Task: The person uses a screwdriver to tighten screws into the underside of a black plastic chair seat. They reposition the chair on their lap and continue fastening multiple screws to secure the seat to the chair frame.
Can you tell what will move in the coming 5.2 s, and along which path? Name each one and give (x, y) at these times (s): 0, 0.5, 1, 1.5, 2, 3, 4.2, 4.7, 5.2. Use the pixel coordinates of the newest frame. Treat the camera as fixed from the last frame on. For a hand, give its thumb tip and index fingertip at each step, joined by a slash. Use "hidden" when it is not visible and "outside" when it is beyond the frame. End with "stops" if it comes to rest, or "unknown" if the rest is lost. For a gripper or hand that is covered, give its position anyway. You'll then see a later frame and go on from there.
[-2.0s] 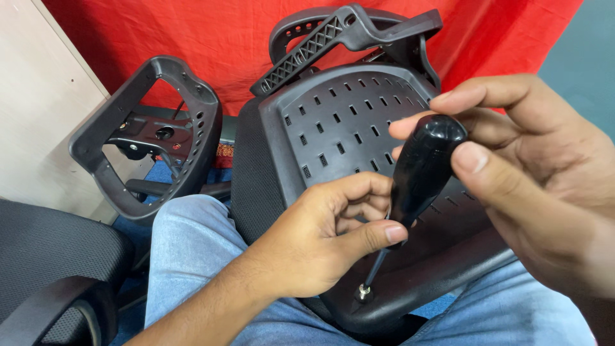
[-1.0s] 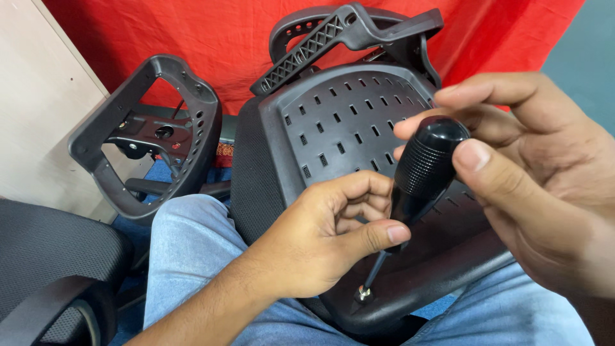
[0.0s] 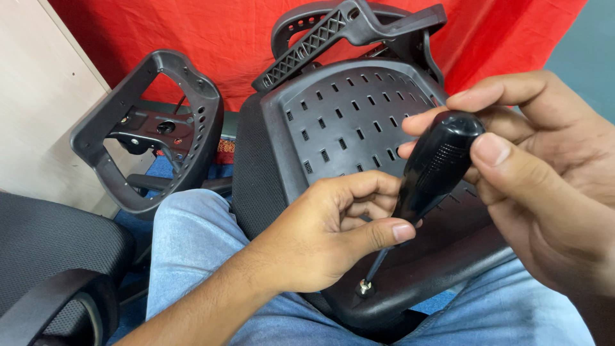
left hand: (409, 232)/(418, 204) (419, 239)/(411, 202) (410, 235)/(418, 214) (410, 234)/(404, 206) (420, 240)/(408, 195) (423, 245)/(408, 197) (416, 235)/(417, 194) (418, 239)/(415, 186) (412, 228)/(415, 196)
right hand: (491, 140)/(465, 101) (450, 156)/(451, 106) (471, 143)/(463, 94) (482, 141)/(451, 107) (458, 147)/(453, 104) (457, 147)/(450, 109) (460, 148)/(438, 106) (467, 153)/(451, 107) (481, 138)/(459, 77)

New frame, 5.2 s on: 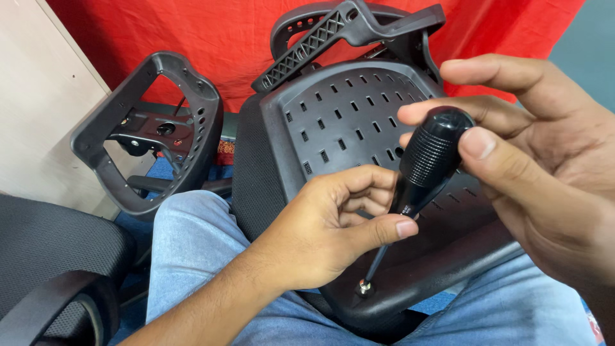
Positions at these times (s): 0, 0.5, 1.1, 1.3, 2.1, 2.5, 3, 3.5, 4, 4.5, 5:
left hand: (411, 228)/(415, 197) (418, 236)/(410, 190) (412, 228)/(420, 201) (411, 234)/(421, 195) (408, 224)/(422, 197) (413, 231)/(411, 194) (402, 214)/(420, 192) (413, 235)/(401, 197) (405, 230)/(410, 203) (411, 226)/(406, 184) (406, 222)/(404, 178)
right hand: (479, 139)/(457, 78) (464, 144)/(451, 105) (475, 133)/(451, 107) (477, 139)/(456, 112) (475, 130)/(451, 105) (452, 139)/(450, 106) (467, 126)/(449, 99) (441, 135)/(442, 101) (459, 138)/(447, 102) (439, 147)/(426, 102) (451, 146)/(445, 105)

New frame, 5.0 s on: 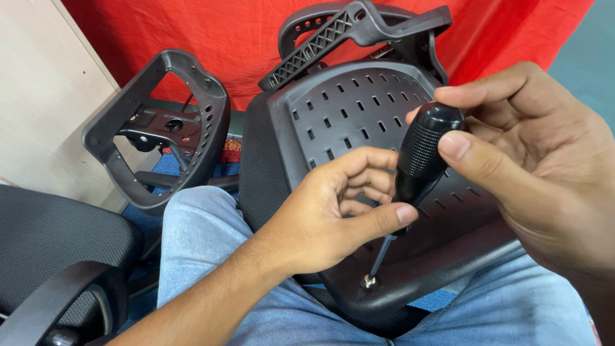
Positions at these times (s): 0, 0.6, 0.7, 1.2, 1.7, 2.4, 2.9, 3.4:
left hand: (410, 217)/(408, 174) (409, 217)/(413, 183) (406, 221)/(415, 184) (417, 228)/(411, 183) (408, 214)/(422, 185) (413, 223)/(408, 188) (419, 226)/(420, 182) (413, 224)/(415, 190)
right hand: (455, 141)/(449, 100) (475, 126)/(457, 95) (467, 127)/(458, 89) (448, 137)/(444, 102) (464, 130)/(447, 94) (442, 145)/(442, 92) (464, 140)/(459, 98) (462, 149)/(453, 94)

